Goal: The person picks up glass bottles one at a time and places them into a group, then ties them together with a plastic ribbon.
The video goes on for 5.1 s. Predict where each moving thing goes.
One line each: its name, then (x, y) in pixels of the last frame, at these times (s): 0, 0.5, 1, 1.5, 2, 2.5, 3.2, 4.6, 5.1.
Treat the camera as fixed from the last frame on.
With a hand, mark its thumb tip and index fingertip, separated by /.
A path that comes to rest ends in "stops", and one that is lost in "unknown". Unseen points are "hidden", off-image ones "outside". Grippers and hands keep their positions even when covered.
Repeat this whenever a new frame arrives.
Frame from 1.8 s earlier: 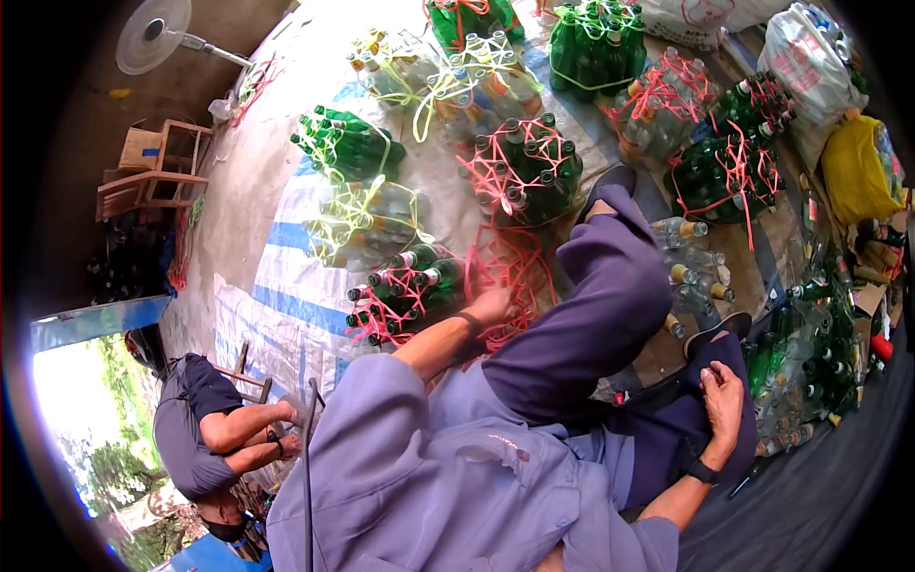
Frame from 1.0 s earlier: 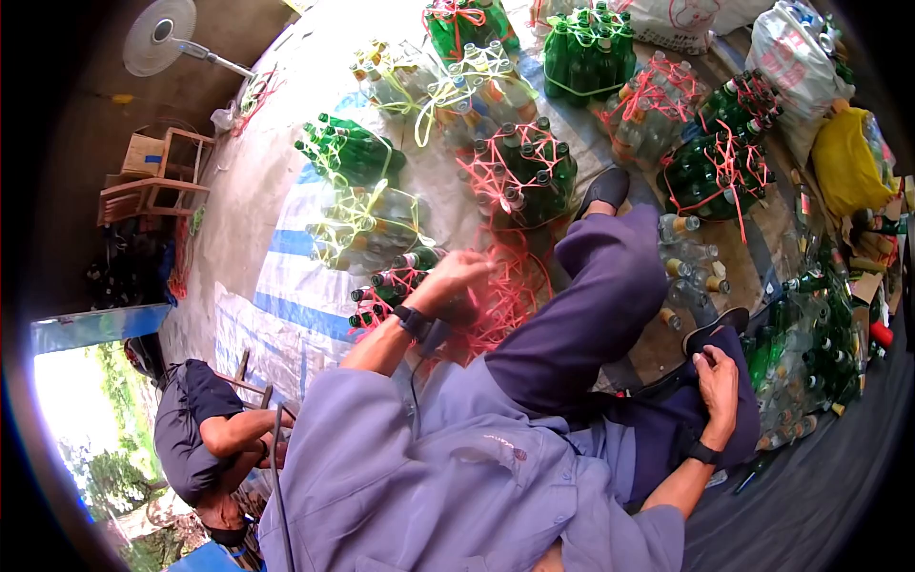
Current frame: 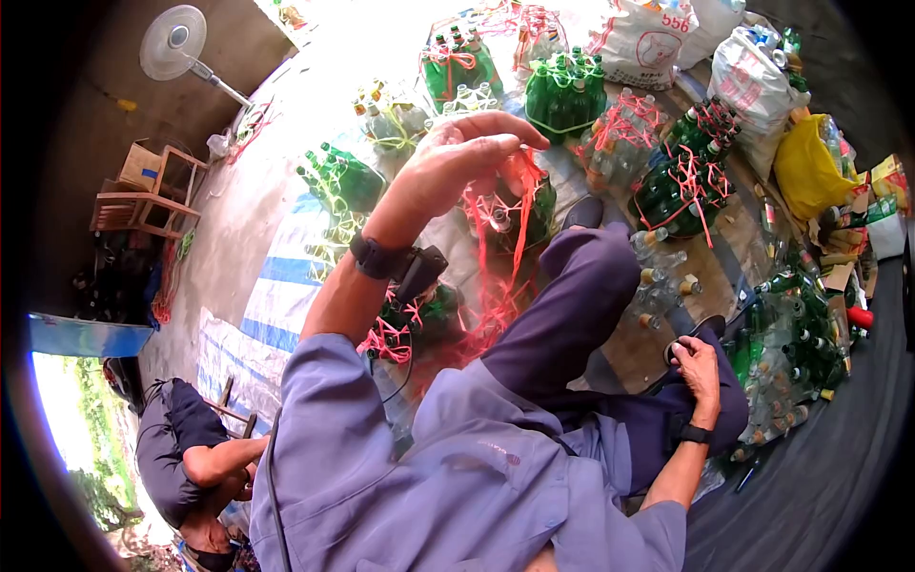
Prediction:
red plastic ribbon: (518, 236) (566, 247) (606, 216) (619, 171) (544, 242) (614, 190) (646, 189) (696, 294) (695, 285)
left hand: (513, 137)/(537, 140) (630, 179)/(637, 173) (549, 210)/(561, 190) (453, 172)/(461, 188) (543, 114)/(543, 136) (597, 190)/(581, 182) (492, 163)/(482, 172) (610, 196)/(602, 197) (570, 283)/(568, 282)
right hand: (676, 341)/(678, 338) (636, 227)/(642, 190) (709, 190)/(689, 177) (808, 207)/(786, 182) (613, 250)/(627, 203) (629, 213)/(618, 207) (848, 276)/(839, 255) (867, 422)/(866, 397) (849, 390)/(843, 369)

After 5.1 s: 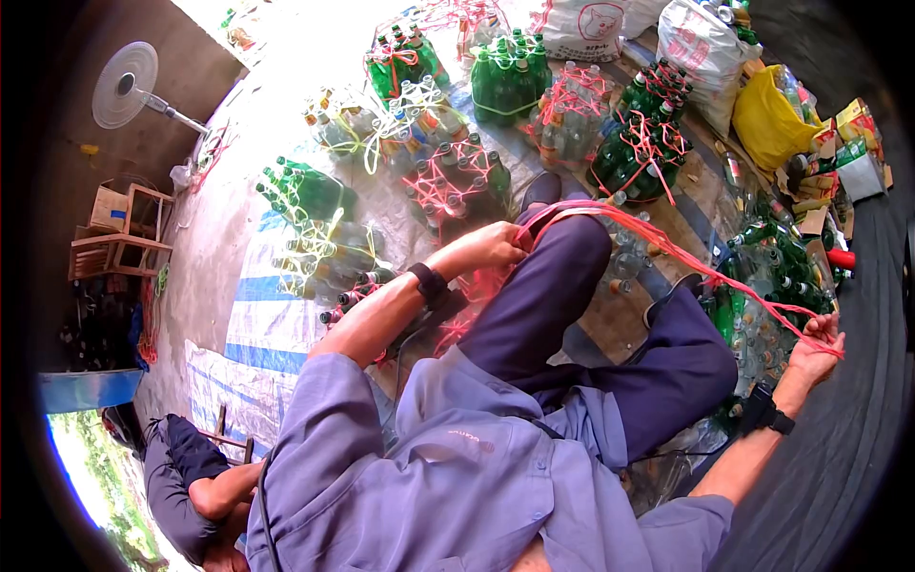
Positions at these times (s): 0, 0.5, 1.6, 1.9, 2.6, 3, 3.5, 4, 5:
red plastic ribbon: (658, 240) (614, 220) (628, 162) (621, 175) (666, 257) (686, 251) (684, 232) (680, 233) (644, 135)
left hand: (528, 255)/(527, 255) (461, 160)/(462, 167) (667, 88)/(672, 90) (637, 106)/(643, 102) (689, 224)/(698, 227) (658, 240)/(644, 228) (570, 189)/(570, 188) (526, 221)/(528, 216) (688, 81)/(688, 103)
right hand: (841, 328)/(830, 307) (825, 316)/(815, 298) (675, 177)/(687, 142) (721, 254)/(719, 244) (690, 279)/(714, 232) (701, 267)/(695, 251) (800, 255)/(788, 244) (818, 265)/(809, 262) (614, 172)/(606, 159)

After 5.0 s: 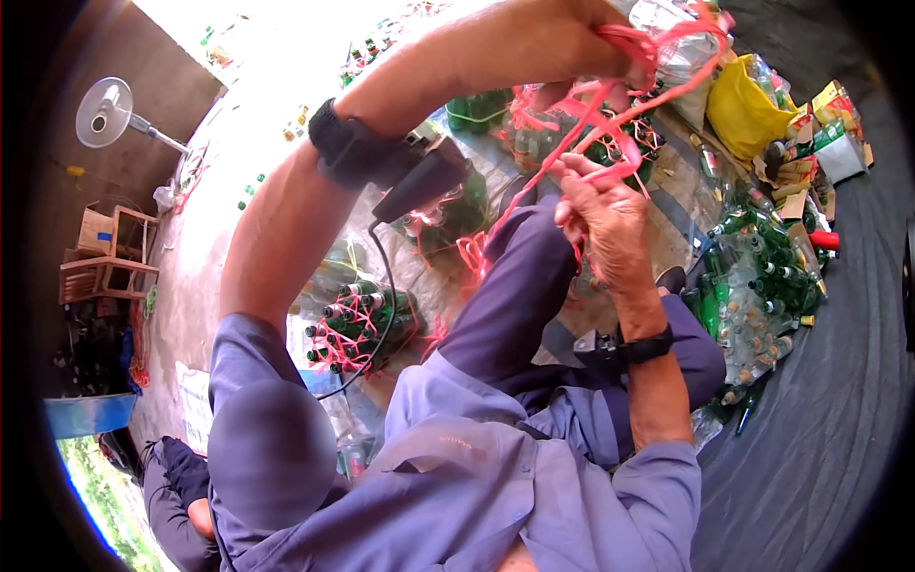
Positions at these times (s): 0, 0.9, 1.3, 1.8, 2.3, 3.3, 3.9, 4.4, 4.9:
red plastic ribbon: (600, 129) (703, 186) (685, 207) (640, 217) (599, 206) (661, 245) (701, 270) (706, 276) (753, 285)
left hand: (636, 70)/(639, 93) (614, 124)/(608, 121) (541, 226)/(540, 198) (500, 195)/(508, 191) (448, 180)/(450, 181) (422, 238)/(415, 247) (497, 266)/(496, 258) (491, 244)/(484, 217) (483, 232)/(487, 234)
right hand: (577, 169)/(569, 156) (869, 219)/(860, 199) (830, 220)/(818, 202) (755, 200)/(745, 190) (753, 205)/(744, 198) (880, 284)/(879, 266) (891, 308)/(887, 285) (881, 320)/(876, 298) (874, 322)/(870, 302)

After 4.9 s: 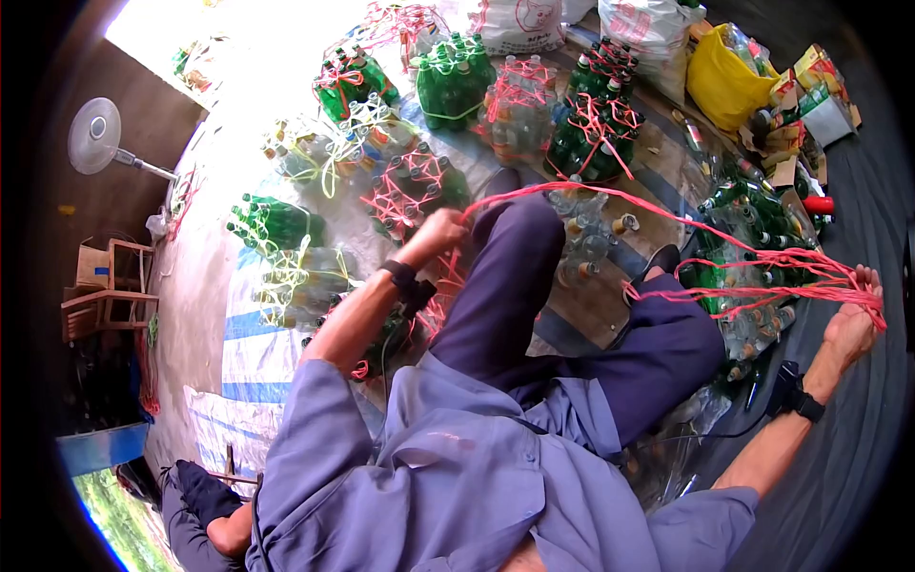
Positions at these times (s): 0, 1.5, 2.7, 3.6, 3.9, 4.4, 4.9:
red plastic ribbon: (743, 257) (712, 291) (712, 305) (695, 297) (690, 305) (659, 287) (636, 286)
left hand: (464, 228)/(469, 230) (578, 202)/(585, 190) (646, 313)/(649, 299) (601, 288)/(601, 288) (601, 269)/(591, 277) (607, 306)/(604, 303) (601, 301)/(597, 299)
right hand: (877, 286)/(871, 265) (770, 281)/(761, 273) (761, 268)/(736, 255) (756, 282)/(758, 264) (730, 310)/(748, 269) (707, 285)/(711, 268) (618, 315)/(609, 307)

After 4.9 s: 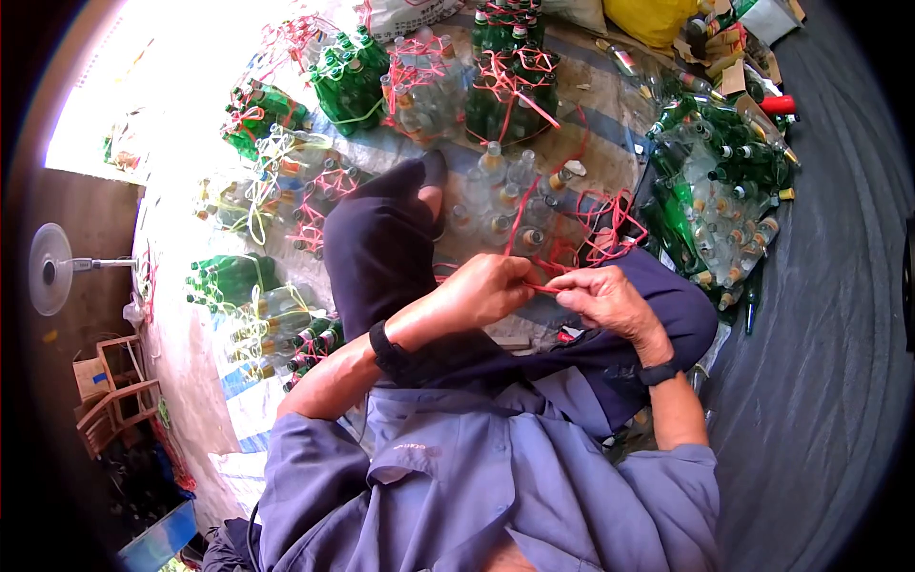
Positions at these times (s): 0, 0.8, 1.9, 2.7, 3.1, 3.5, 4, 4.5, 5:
red plastic ribbon: (572, 260) (618, 196) (582, 238) (560, 234) (559, 191) (557, 119) (570, 218) (559, 247) (527, 268)
left hand: (533, 290)/(531, 286) (485, 155)/(489, 146) (528, 227)/(522, 224) (408, 212)/(405, 218) (367, 164)/(359, 170) (429, 112)/(421, 121) (447, 201)/(443, 206) (439, 236)/(439, 234) (460, 247)/(457, 251)
right hand: (558, 299)/(548, 289) (783, 257)/(776, 258) (639, 237)/(650, 193) (680, 257)/(675, 269) (702, 228)/(700, 241) (645, 158)/(640, 168) (579, 200)/(579, 205) (565, 216)/(561, 220) (549, 241)/(551, 247)

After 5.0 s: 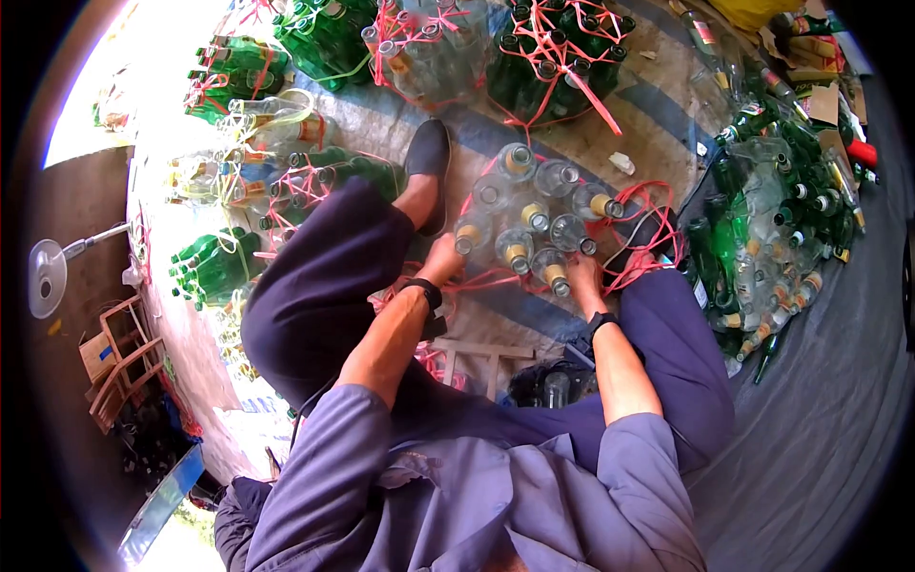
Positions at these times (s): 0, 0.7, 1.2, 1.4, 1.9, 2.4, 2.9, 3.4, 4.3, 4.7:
red plastic ribbon: (543, 283) (537, 284) (534, 286) (533, 286) (533, 287) (526, 282) (531, 287) (526, 285) (516, 282) (513, 284)
left hand: (466, 247)/(462, 249) (469, 250)/(467, 250) (471, 251)/(469, 250) (476, 248)/(474, 247) (477, 251)/(476, 251) (469, 264)/(469, 261) (473, 278)/(468, 273) (479, 282)/(476, 280) (474, 286)/(475, 289) (488, 289)/(490, 289)
right hand: (574, 254)/(575, 259) (536, 278)/(540, 269) (531, 275)/(531, 274) (529, 273)/(528, 274) (533, 277)/(528, 283) (523, 285)/(533, 274) (528, 311)/(539, 296) (501, 297)/(505, 300) (490, 296)/(479, 294) (482, 291)/(481, 287)

